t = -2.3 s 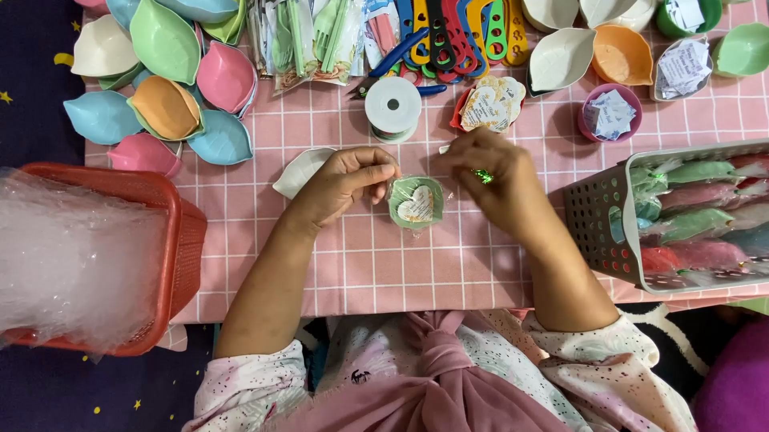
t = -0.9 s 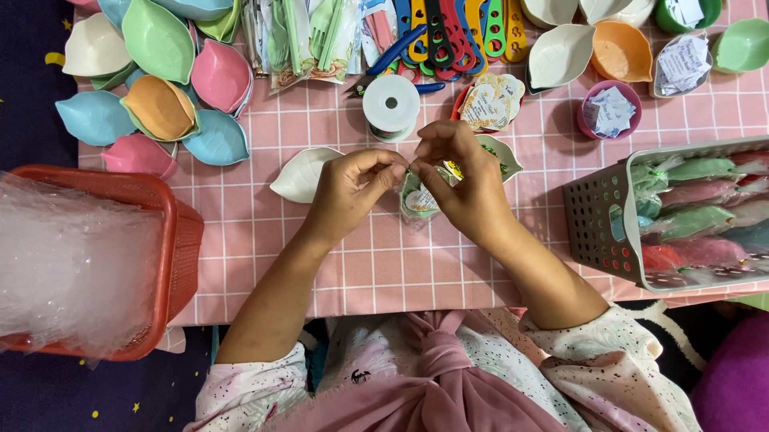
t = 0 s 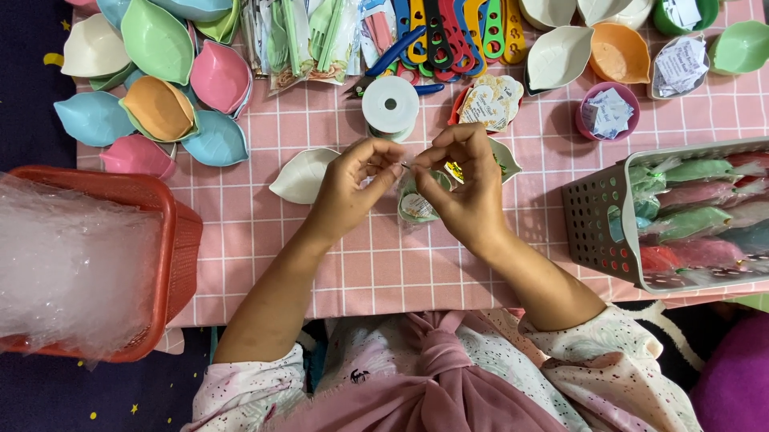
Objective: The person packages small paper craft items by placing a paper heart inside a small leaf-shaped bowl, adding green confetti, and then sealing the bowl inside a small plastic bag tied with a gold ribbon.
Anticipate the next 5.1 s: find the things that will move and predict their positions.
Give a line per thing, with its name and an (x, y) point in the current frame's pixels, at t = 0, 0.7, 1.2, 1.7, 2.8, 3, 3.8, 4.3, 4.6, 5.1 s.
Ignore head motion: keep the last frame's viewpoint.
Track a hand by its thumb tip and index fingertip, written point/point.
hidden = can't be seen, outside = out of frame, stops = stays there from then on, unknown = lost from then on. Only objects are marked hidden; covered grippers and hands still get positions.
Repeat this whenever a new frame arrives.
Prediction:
green leaf bowl with heart tag in clear bag: (422, 199) (416, 204) (416, 207) (413, 205) (420, 204) (422, 205) (426, 199) (423, 191) (425, 191) (408, 191)
left hand: (399, 168)/(405, 149) (406, 166)/(404, 158) (417, 176)/(415, 167) (413, 176)/(411, 169) (402, 159)/(408, 154) (398, 161)/(408, 150) (408, 164)/(409, 165) (406, 165)/(407, 168) (404, 167)/(409, 171) (387, 150)/(389, 151)
right hand: (415, 169)/(437, 143) (413, 171)/(440, 142) (411, 167)/(437, 135) (416, 159)/(417, 163) (400, 176)/(412, 173) (406, 173)/(414, 173) (409, 179)/(417, 177) (407, 180)/(416, 178) (409, 180)/(418, 179) (395, 196)/(415, 164)

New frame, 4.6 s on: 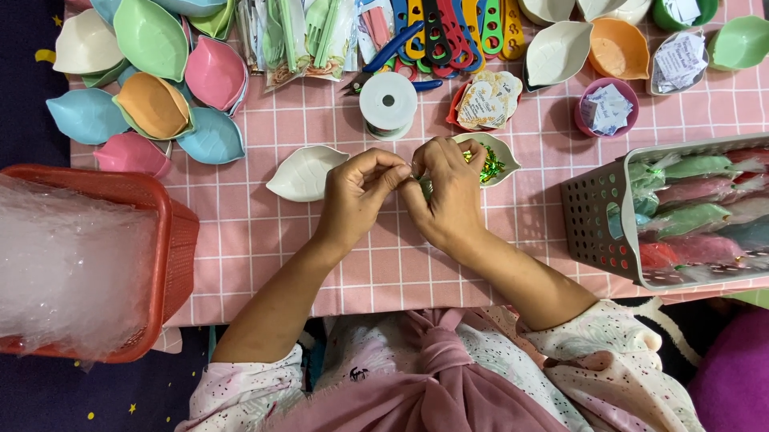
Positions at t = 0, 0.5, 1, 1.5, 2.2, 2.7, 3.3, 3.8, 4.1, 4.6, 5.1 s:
green leaf bowl with heart tag in clear bag: (424, 190) (407, 190) (398, 205) (410, 213) (403, 212) (414, 218) (417, 224) (416, 218) (419, 217) (386, 151) (392, 130)
shiny twist tie: hidden (392, 162) hidden hidden hidden hidden hidden (414, 178) (414, 179) (334, 137) (343, 98)
left hand: (403, 165)/(408, 169) (385, 148)/(388, 149) (386, 150)/(385, 150) (395, 155)/(399, 157) (409, 172)/(394, 144) (414, 182)/(397, 151) (419, 190)/(406, 153) (414, 183)/(397, 152) (413, 185)/(396, 152) (328, 122)/(317, 116) (350, 131)/(356, 111)
right hand: (408, 179)/(417, 177) (394, 195)/(414, 163) (383, 196)/(381, 164) (403, 178)/(394, 172) (416, 167)/(415, 163) (419, 156)/(411, 153) (405, 171)/(406, 174) (414, 169)/(417, 173) (412, 167)/(413, 169) (434, 157)/(439, 137) (440, 144)/(449, 134)

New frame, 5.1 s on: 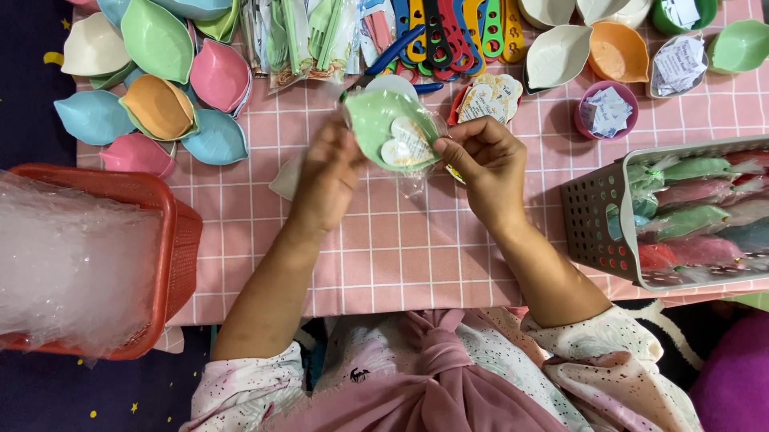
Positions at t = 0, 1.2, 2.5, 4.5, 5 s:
green leaf bowl with heart tag in clear bag: (392, 130) (411, 124) (446, 162) hidden outside
shiny twist tie: (344, 98) (419, 57) hidden hidden hidden
left hand: (350, 130)/(356, 111) (386, 162)/(379, 156) (341, 160)/(414, 143) (286, 178)/(292, 176) (320, 165)/(329, 164)
right hand: (439, 144)/(449, 134) (414, 171)/(405, 179) (476, 168)/(474, 146) unknown

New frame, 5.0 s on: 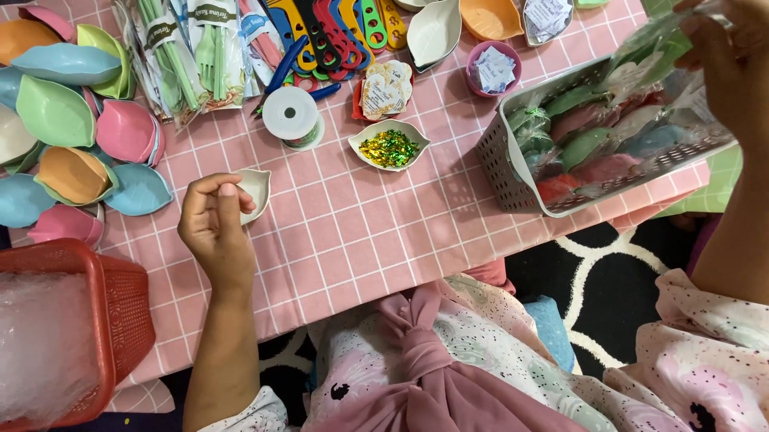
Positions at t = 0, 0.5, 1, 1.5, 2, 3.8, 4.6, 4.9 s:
green leaf bowl with heart tag in clear bag: (651, 54) (655, 50) (652, 56) (652, 67) (631, 74) stops
white leaf-shaped bowl: (250, 196) (250, 196) (250, 196) (250, 196) (250, 196) (225, 213) (341, 113) (351, 134)
small clear plastic bag: hidden hidden hidden hidden hidden (98, 391) (351, 239) (354, 237)
left hand: (226, 185)/(238, 182) (217, 184)/(229, 181) (223, 183)/(234, 181) (201, 184)/(215, 181) (182, 196)/(193, 192) outside (334, 203)/(332, 204) (349, 202)/(343, 200)
right hand: (693, 14)/(678, 9) (707, 21)/(699, 17) (700, 21)/(693, 30) (693, 20)/(701, 25) (684, 60)/(702, 140) (222, 199)/(205, 198) (365, 95)/(327, 48) (367, 115)/(344, 80)

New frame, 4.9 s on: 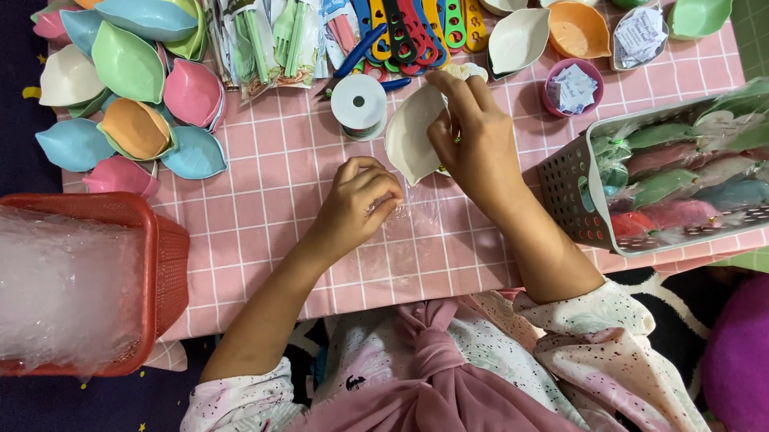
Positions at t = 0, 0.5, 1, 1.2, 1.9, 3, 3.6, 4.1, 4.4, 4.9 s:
white leaf-shaped bowl: (416, 132) (391, 161) (395, 178) (394, 190) (391, 195) (393, 179) (448, 104) (443, 116) (440, 119) (440, 123)
small clear plastic bag: (401, 238) (380, 229) (381, 228) (381, 229) (376, 225) (372, 224) (382, 202) stops
left hand: (402, 201)/(397, 198) (382, 182)/(363, 156) (379, 196)/(388, 178) (380, 197)/(390, 176) (361, 183)/(384, 168) (376, 223)/(390, 190) (377, 213)/(393, 192) (382, 214)/(395, 193) (384, 216)/(398, 193) (387, 219)/(401, 195)
right hand: (444, 118)/(431, 78) (422, 143)/(405, 109) (415, 137)/(407, 137) (408, 144)/(399, 147) (403, 154)/(398, 149) (409, 164)/(394, 133) (474, 108)/(472, 59) (466, 117)/(465, 64) (467, 116)/(462, 64) (474, 97)/(459, 70)

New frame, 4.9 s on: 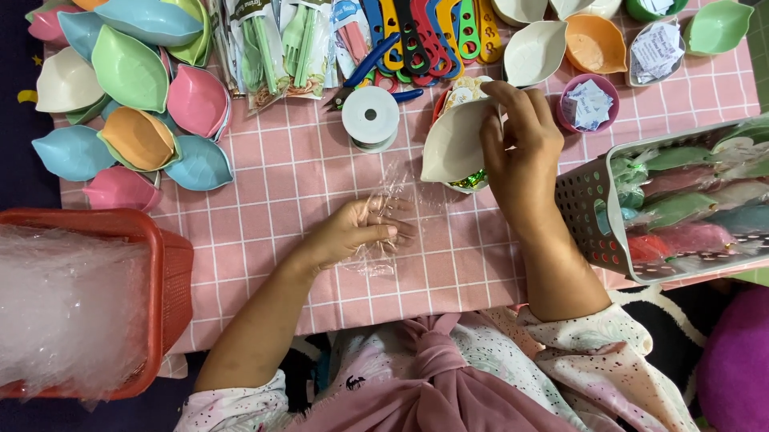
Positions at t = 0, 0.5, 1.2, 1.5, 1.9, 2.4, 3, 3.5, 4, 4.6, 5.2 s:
white leaf-shaped bowl: (458, 142) (455, 145) (403, 207) (405, 229) (402, 224) (399, 219) (396, 218) (398, 220) (396, 216) stops
small clear plastic bag: (392, 218) (394, 218) (399, 223) (398, 237) (399, 237) (397, 233) (396, 230) (395, 228) (394, 226) stops
printed paper heart: hidden hidden hidden hidden (468, 112) (466, 109) (439, 127) (407, 187) (402, 204) (398, 205) (393, 213)
left hand: (397, 233)/(411, 208) (401, 233)/(408, 212) (384, 204)/(400, 200) (389, 206)/(407, 203) (385, 201)/(403, 200) (382, 197)/(398, 196) (380, 196)/(396, 195) (382, 194)/(398, 190) (374, 191)/(390, 186) (373, 182)/(395, 175) (372, 181)/(398, 178)
right hand: (494, 116)/(480, 88) (493, 114)/(479, 87) (429, 173)/(419, 165) (420, 188)/(414, 187) (462, 129)/(487, 110) (473, 116)/(485, 118) (454, 128)/(453, 118) (424, 173)/(415, 168) (406, 180)/(407, 186) (405, 199)/(420, 188) (403, 192)/(409, 184)

